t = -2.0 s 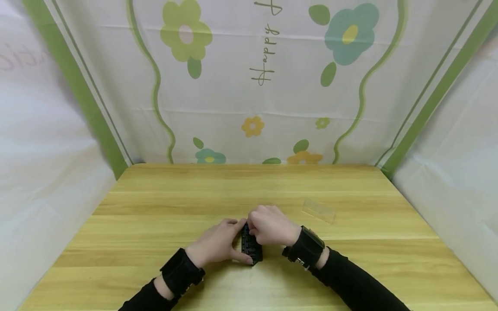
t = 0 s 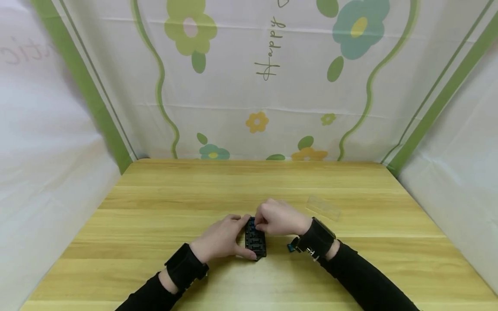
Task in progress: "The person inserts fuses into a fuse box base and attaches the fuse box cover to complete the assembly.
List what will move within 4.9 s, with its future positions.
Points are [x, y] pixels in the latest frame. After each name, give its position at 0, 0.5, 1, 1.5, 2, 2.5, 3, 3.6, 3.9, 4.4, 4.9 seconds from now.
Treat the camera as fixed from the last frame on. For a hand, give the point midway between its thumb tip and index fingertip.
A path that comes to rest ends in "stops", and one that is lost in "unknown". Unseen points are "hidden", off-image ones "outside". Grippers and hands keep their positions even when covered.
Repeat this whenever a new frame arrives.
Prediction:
right hand: [257, 231] [255, 232] [260, 229] [257, 233] [258, 231] [256, 231] [257, 232] [270, 229] [277, 225] [291, 221] [298, 219]

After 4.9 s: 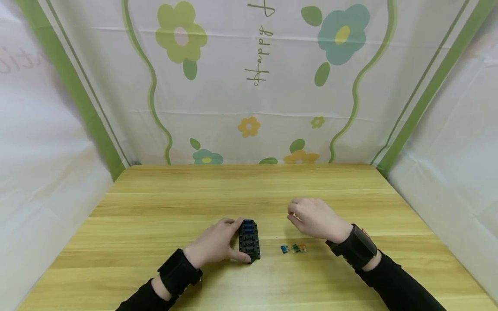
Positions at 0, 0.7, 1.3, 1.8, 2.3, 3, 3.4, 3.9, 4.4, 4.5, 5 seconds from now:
right hand: [290, 220] [292, 232] [285, 244] [284, 252] [284, 255] [285, 257] [284, 258] [285, 256] [286, 253] stops

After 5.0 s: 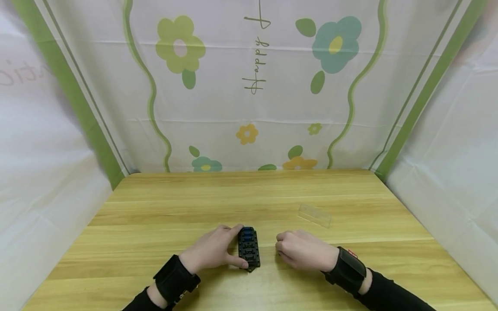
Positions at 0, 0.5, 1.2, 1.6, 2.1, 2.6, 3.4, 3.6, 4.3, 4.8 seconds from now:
blue blade fuse: [279, 253] [277, 252] [275, 250] [273, 247] [272, 244] [270, 242] [261, 243] [256, 241] [246, 241] [246, 242]
right hand: [282, 257] [279, 256] [275, 253] [275, 252] [273, 247] [271, 247] [261, 246] [256, 246] [248, 246] [247, 248]

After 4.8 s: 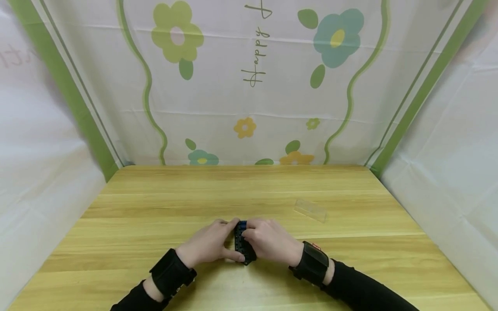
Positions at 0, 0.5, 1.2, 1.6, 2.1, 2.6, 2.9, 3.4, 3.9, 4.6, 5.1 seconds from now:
right hand: [245, 243] [245, 242] [247, 244] [249, 240] [250, 235] [249, 233] [250, 235] [247, 239] [246, 237] [245, 236] [251, 237]

